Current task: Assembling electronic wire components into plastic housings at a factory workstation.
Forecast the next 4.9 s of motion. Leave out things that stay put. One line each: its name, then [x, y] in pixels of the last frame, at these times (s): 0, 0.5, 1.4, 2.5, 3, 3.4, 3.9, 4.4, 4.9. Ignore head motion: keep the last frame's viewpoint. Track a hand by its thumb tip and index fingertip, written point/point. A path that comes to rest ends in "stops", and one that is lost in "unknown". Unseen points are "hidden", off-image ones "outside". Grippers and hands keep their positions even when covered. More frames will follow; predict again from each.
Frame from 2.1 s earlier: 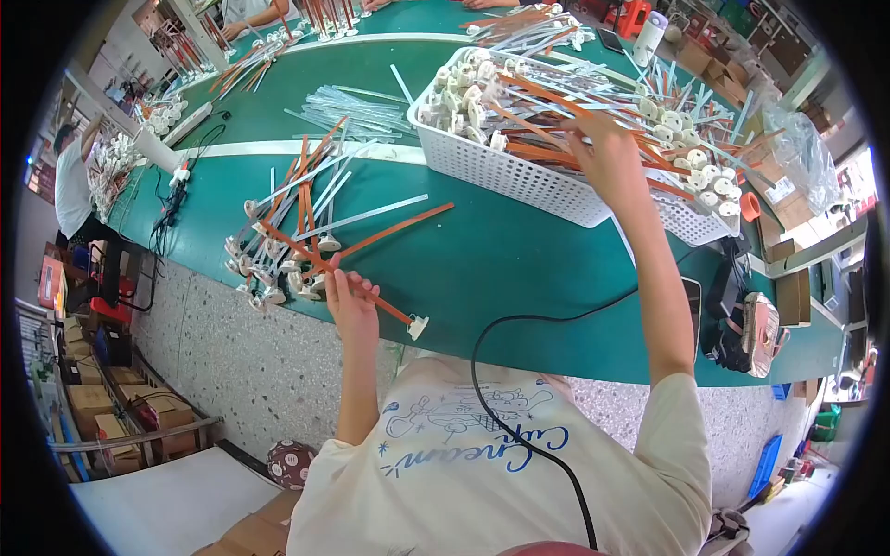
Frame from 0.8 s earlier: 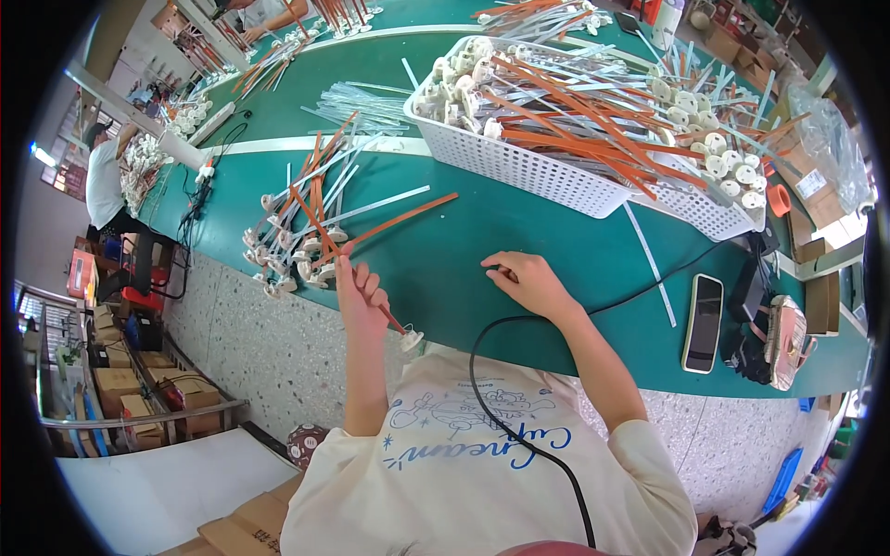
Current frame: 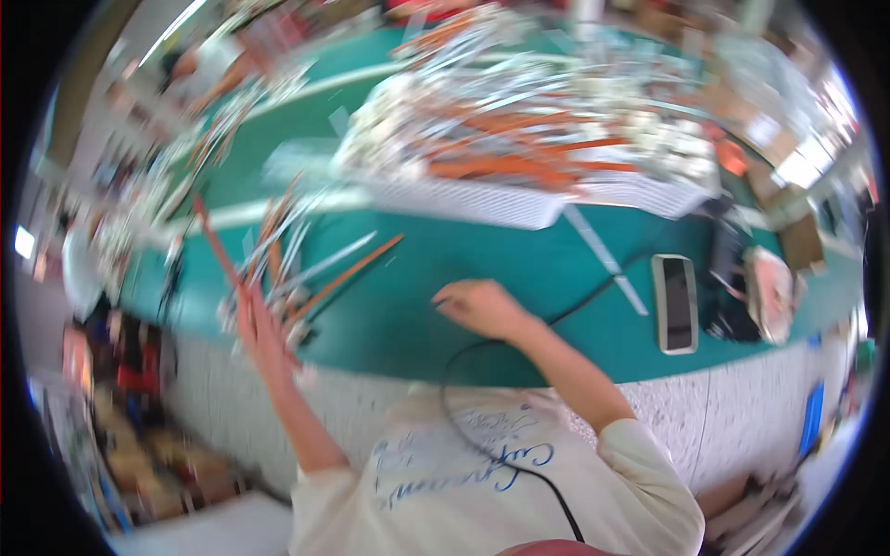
orange-backed LED strip with white cap: [248, 289] [305, 326] [454, 94] hidden hidden hidden hidden hidden hidden
bunch of orange and white capped LED strips: hidden hidden hidden [207, 240] [241, 261] [205, 252] [230, 279] [226, 276] [218, 279]
left hand: [254, 298]/[250, 281] [302, 317]/[306, 309] [472, 104]/[481, 93] [211, 243]/[210, 236] [246, 267]/[241, 262] [213, 264]/[208, 265] [231, 286]/[226, 284] [232, 286]/[227, 291] [225, 292]/[216, 282]
right hand: [448, 310]/[441, 301] [440, 312]/[436, 304] [448, 307]/[442, 298] [457, 293]/[452, 287] stops

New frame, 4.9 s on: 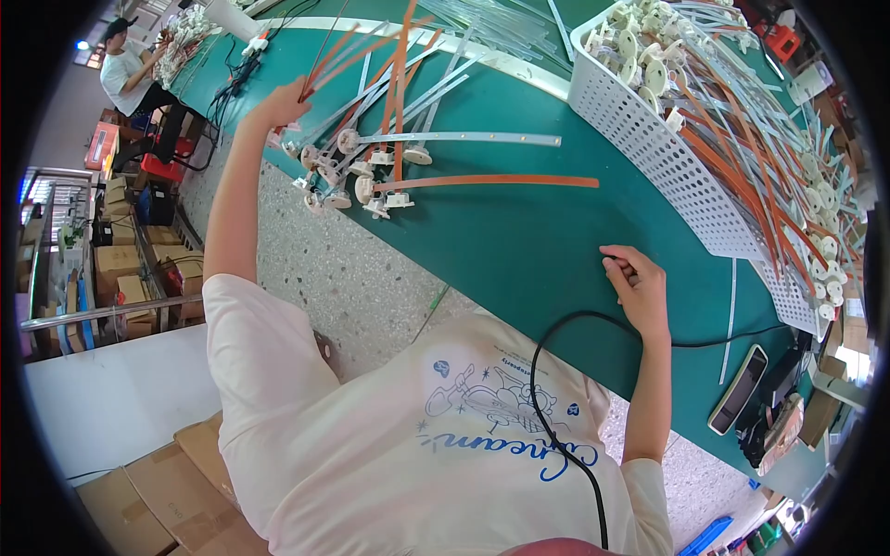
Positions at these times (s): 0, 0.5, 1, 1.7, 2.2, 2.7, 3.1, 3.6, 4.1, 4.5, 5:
bunch of orange and white capped LED strips: [309, 86] [280, 49] outside [732, 71] [743, 90] hidden hidden hidden hidden hidden hidden
bundle of orange and white capped LED strips: hidden hidden [453, 215] [453, 215] [453, 215] [453, 215] [453, 215] [433, 173] [278, 61] [361, 106] [313, 56]
left hand: [311, 104]/[305, 88] [272, 61]/[269, 57] outside [694, 46]/[737, 61] [714, 81]/[735, 60] [561, 9]/outside [307, 118]/[307, 100] [402, 153]/[412, 139] [293, 60]/[304, 55] [361, 123]/[353, 118] [320, 67]/[314, 75]
right hand: [610, 262]/[608, 253] [608, 260]/[606, 251] [602, 263]/[601, 252] [593, 265]/[593, 254] [775, 241]/[752, 225] [773, 242]/[796, 248] [670, 258]/[679, 238] [486, 213]/[479, 193] [598, 160]/[605, 127] [592, 214]/[593, 188] [597, 230]/[600, 203]

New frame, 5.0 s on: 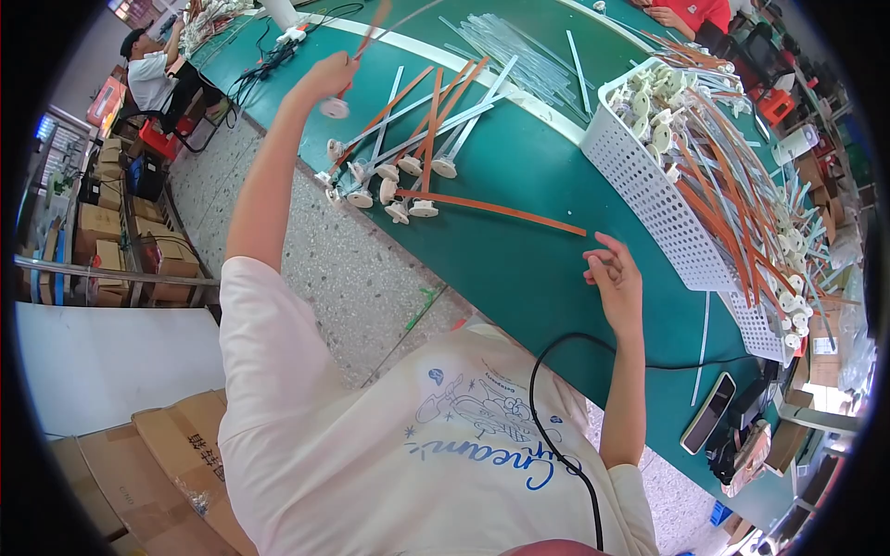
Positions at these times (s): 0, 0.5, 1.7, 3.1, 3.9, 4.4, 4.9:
bundle of orange and white capped LED strips: [357, 58] [360, 103] [357, 113] [367, 94] outside [724, 143] [729, 166]
left hand: [360, 70]/[351, 77] [365, 126]/[356, 119] [353, 128]/[348, 116] [362, 113]/[351, 111] outside [714, 125]/[731, 122] [719, 174]/[723, 130]
right hand: [593, 259]/[597, 237] [591, 266]/[593, 243] [588, 271]/[590, 250] [587, 275]/[589, 255] [581, 278]/[586, 255] [658, 301]/[675, 271] [715, 271]/[751, 230]

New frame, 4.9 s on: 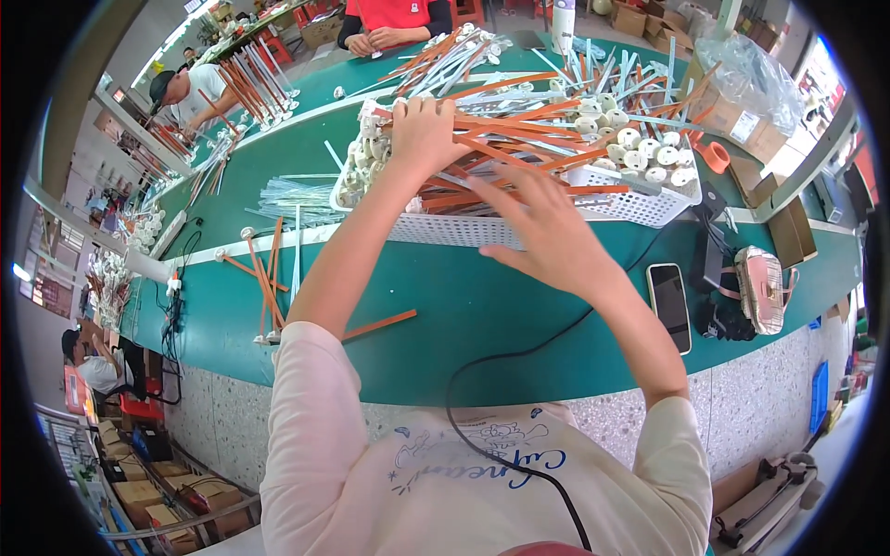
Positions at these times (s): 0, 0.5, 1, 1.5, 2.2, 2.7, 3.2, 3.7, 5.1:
white perforated plastic basket of LED strips: [452, 181] [452, 181] [452, 181] [457, 180] [440, 231] [440, 231] [429, 226] [420, 230] [395, 264]
white LED strip with round cap and wires: hidden hidden hidden hidden hidden hidden hidden [460, 171] [350, 210]
left hand: [477, 143]/[450, 108] [485, 181]/[466, 133] [380, 190]/[357, 161] [348, 199]/[349, 187] [292, 215]/[281, 190] [485, 149]/[475, 142] [372, 164]/[370, 160] [297, 191]/[311, 175] [275, 208]/[287, 186]
right hand: [501, 237]/[488, 179] [469, 150]/[452, 111] [513, 254]/[508, 223] [532, 203]/[536, 189] [541, 233]/[557, 234] [544, 217]/[590, 198] [557, 196]/[602, 170] [414, 180]/[401, 165] [387, 204]/[370, 181]

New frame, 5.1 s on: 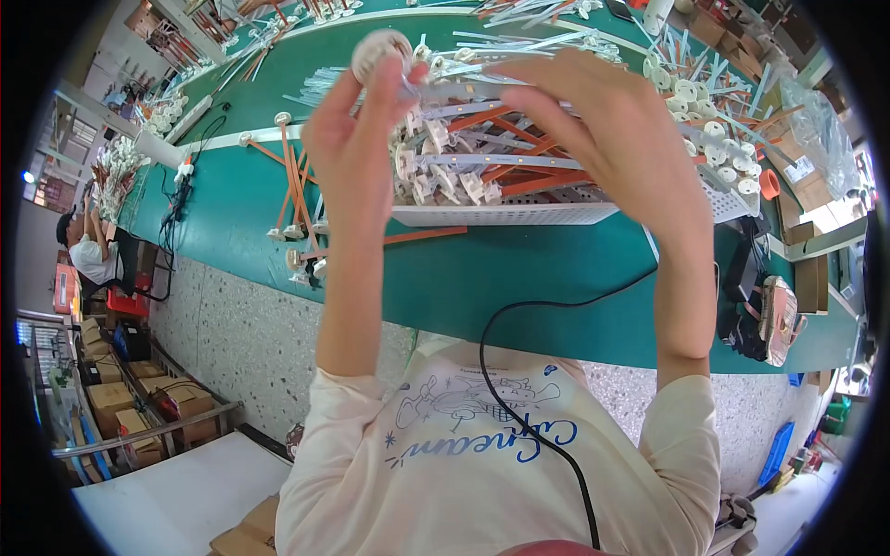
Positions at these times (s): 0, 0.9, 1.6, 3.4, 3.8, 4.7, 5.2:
white LED strip with round cap and wires: [480, 86] [504, 176] [512, 167] [528, 197] [538, 195] [504, 64] [509, 69]
left hand: [380, 57]/[393, 43] [463, 208]/[427, 151] [460, 196]/[432, 148] [475, 208]/[470, 173] [483, 198]/[482, 158] [438, 83]/[444, 64] [445, 50]/[444, 26]
right hand: [534, 92]/[519, 62] [569, 191]/[550, 167] [559, 191]/[547, 162] [547, 214]/[536, 194] [549, 212]/[541, 198] [512, 78]/[506, 58] [501, 76]/[503, 64]

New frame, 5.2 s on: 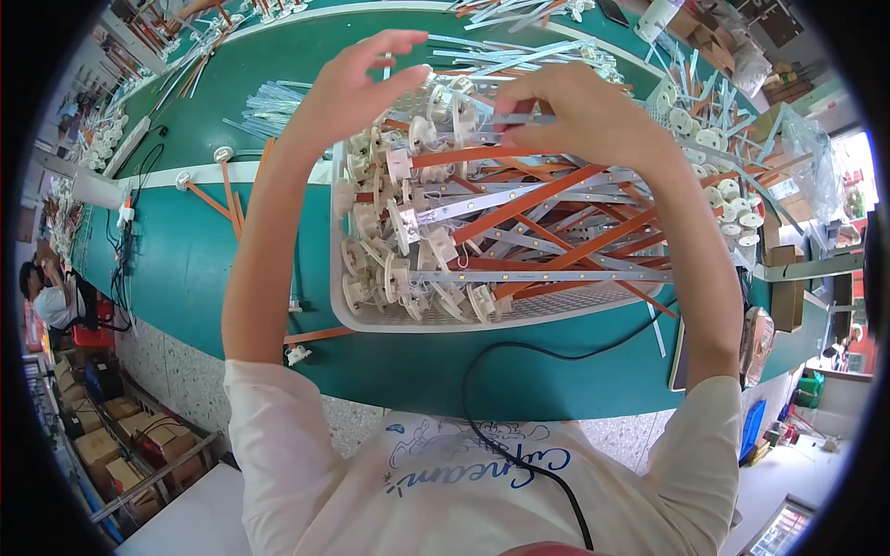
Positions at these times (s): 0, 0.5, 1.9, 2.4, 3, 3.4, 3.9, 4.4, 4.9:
white LED strip with round white cap: [528, 275] [528, 275] [528, 275] [542, 265] [491, 71] [522, 0] [522, 120] hidden hidden
left hand: [433, 82]/[430, 43] [425, 94]/[426, 80] [384, 292]/[389, 296] [362, 203]/[367, 170] [345, 106]/[349, 85] [436, 50]/[439, 43] [431, 87]/[435, 88] [372, 52]/[380, 48] [323, 246]/[334, 217]
right hand: [512, 129]/[512, 107] [480, 141]/[474, 126] [458, 95]/[462, 76] [479, 265]/[477, 239] [532, 115]/[525, 90] [444, 74]/[447, 74] [542, 100]/[534, 96] [656, 89]/[646, 69] [692, 310]/[696, 296]

